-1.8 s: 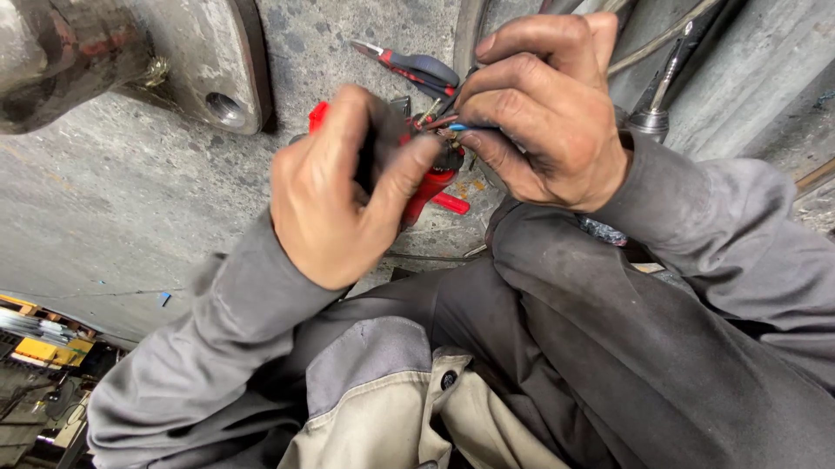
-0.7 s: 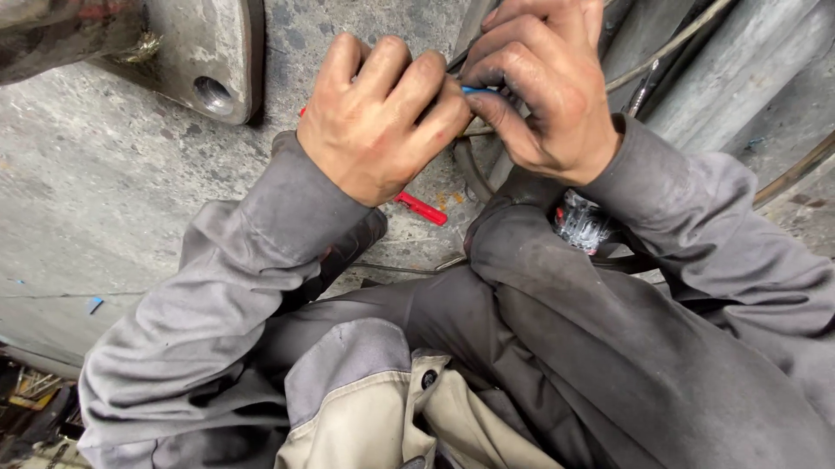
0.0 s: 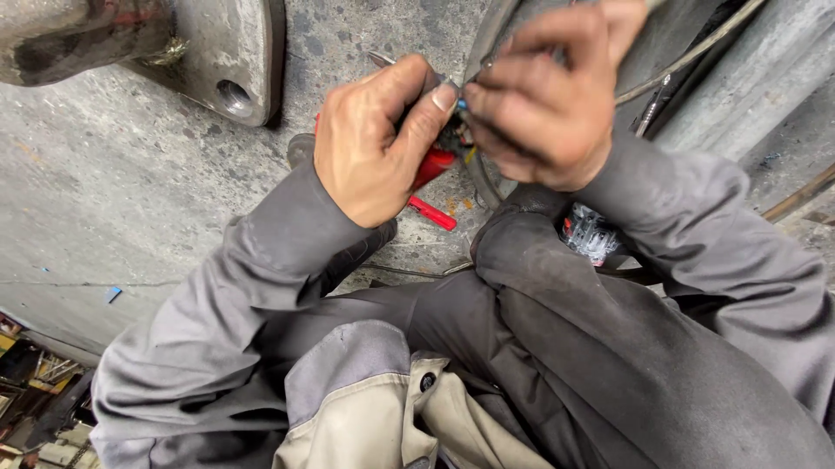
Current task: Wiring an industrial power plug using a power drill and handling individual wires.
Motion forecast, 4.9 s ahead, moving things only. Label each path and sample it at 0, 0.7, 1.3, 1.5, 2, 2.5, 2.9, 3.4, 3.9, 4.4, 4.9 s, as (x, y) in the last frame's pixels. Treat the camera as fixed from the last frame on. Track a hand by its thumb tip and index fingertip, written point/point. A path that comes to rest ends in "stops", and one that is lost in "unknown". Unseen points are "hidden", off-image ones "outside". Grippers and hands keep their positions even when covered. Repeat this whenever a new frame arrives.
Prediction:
red industrial plug body: (434, 163) (421, 183) (423, 178) (423, 184) (428, 193) (445, 172) (434, 180) (433, 141) (433, 143) (440, 156) (443, 161)
beige cable with colored wires: (463, 104) (470, 108) (622, 26) (625, 26) (483, 107) (491, 98) (634, 11) (610, 25) (586, 31) (595, 38) (623, 12)
left hand: (453, 91)/(422, 105) (418, 131)/(447, 89) (458, 119)/(438, 135) (460, 122)/(428, 156) (424, 124)/(452, 85) (473, 98)/(449, 95) (460, 92)/(427, 130) (464, 169)/(450, 95) (464, 163)/(443, 100) (465, 174)/(447, 103) (473, 187)/(453, 113)
right hand: (481, 111)/(473, 93) (482, 117)/(485, 95) (487, 123)/(481, 113) (489, 127)/(489, 113) (492, 116)/(497, 92) (489, 120)/(503, 96) (503, 130)/(492, 106) (502, 137)/(492, 116) (503, 126)/(502, 111) (500, 141)/(496, 123) (493, 150)/(481, 135)

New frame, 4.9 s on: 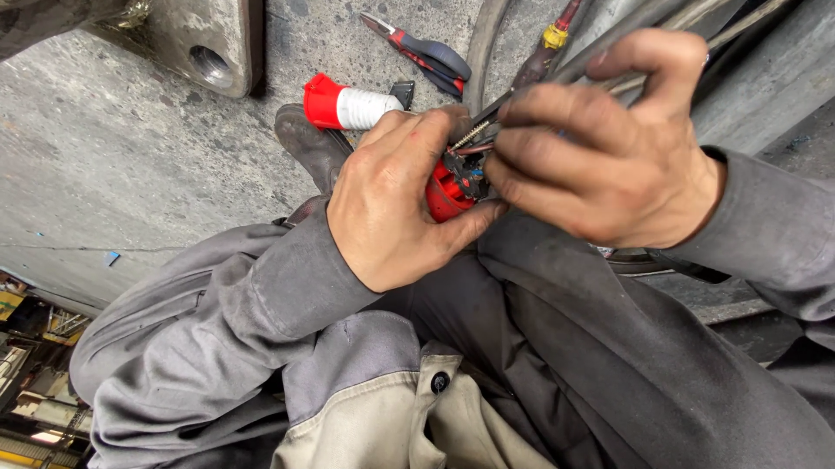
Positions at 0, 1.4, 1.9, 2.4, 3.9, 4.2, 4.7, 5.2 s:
red industrial plug body: (453, 186) (549, 285) (704, 333) (679, 347) (705, 360) (698, 357) (692, 359) (694, 364)
beige cable with colored wires: (685, 20) hidden outside (811, 232) (816, 242) (806, 238) (810, 238) (804, 240)
left hand: (486, 211)/(464, 131) (573, 208)/(558, 189) (723, 254)/(704, 249) (714, 284)/(708, 259) (727, 314)/(740, 302) (715, 294)/(724, 268) (703, 304)/(722, 286) (720, 295)/(745, 269)
right hand: (511, 177)/(497, 160) (610, 247)/(594, 225) (763, 288)/(769, 275) (767, 301)/(777, 316) (740, 306)/(764, 303) (746, 298)/(771, 296) (741, 307)/(754, 308) (729, 300)/(763, 310)

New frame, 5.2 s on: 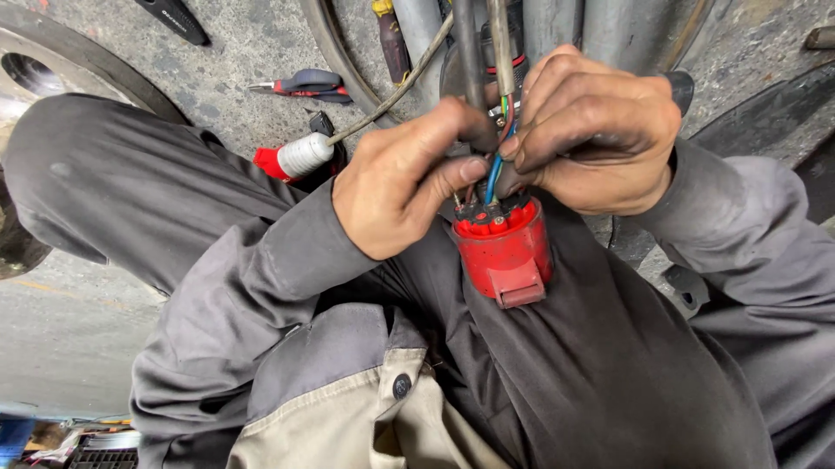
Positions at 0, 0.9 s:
red industrial plug body: (504, 250) (521, 264)
left hand: (481, 167)/(477, 127) (485, 183)/(528, 181)
right hand: (508, 162)/(525, 154) (546, 177)/(608, 134)

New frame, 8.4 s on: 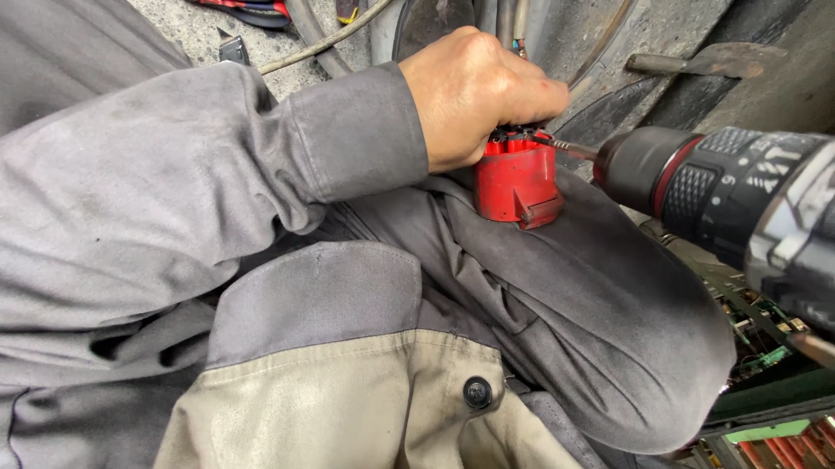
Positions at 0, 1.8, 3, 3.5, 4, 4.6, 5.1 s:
red industrial plug body: (515, 180) (501, 184) (488, 181) (374, 183) (265, 184) (270, 166) (293, 146)
cordless power drill: hidden hidden hidden hidden (469, 55) outside outside
beige cable with colored wires: (521, 26) (555, 49) (554, 44) (468, 28) (379, 10) outside outside
left hand: (513, 131)/(543, 108) (518, 233)/(514, 48) (501, 215)/(513, 51) (377, 204)/(403, 32) (271, 193)/(306, 38) (298, 178)/(320, 28) (321, 184)/(339, 34)

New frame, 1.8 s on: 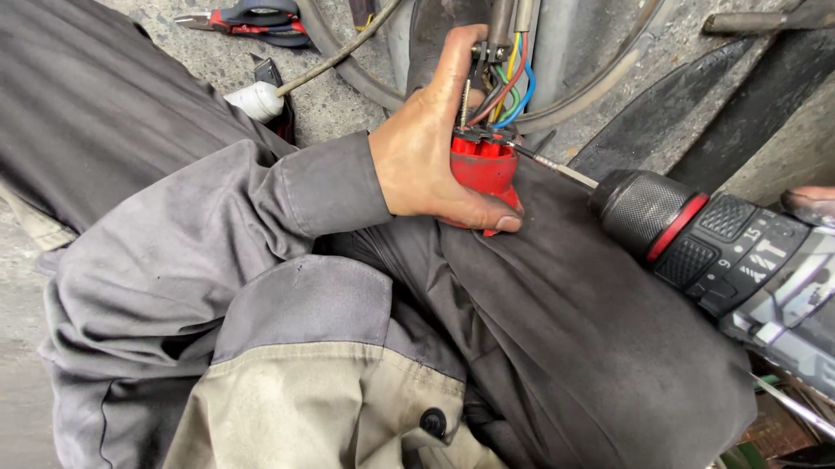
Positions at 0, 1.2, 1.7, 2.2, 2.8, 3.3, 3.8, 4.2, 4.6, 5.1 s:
red industrial plug body: (483, 172) (473, 169) (360, 179) (266, 186) (263, 170) (280, 152) (293, 152) (296, 149) (290, 143) (263, 145)
cordless power drill: hidden hidden hidden (472, 42) outside stops
beige cable with colored wires: (522, 26) (526, 20) (430, 21) (343, 19) (339, 3) outside outside outside outside outside
left hand: (509, 221)/(480, 32) (488, 203)/(491, 34) (361, 198)/(377, 35) (268, 194)/(293, 55) (286, 179)/(297, 45) (309, 183)/(309, 47) (312, 184)/(322, 55) (326, 178)/(329, 43) (317, 174)/(318, 35) (253, 99)/(278, 19)

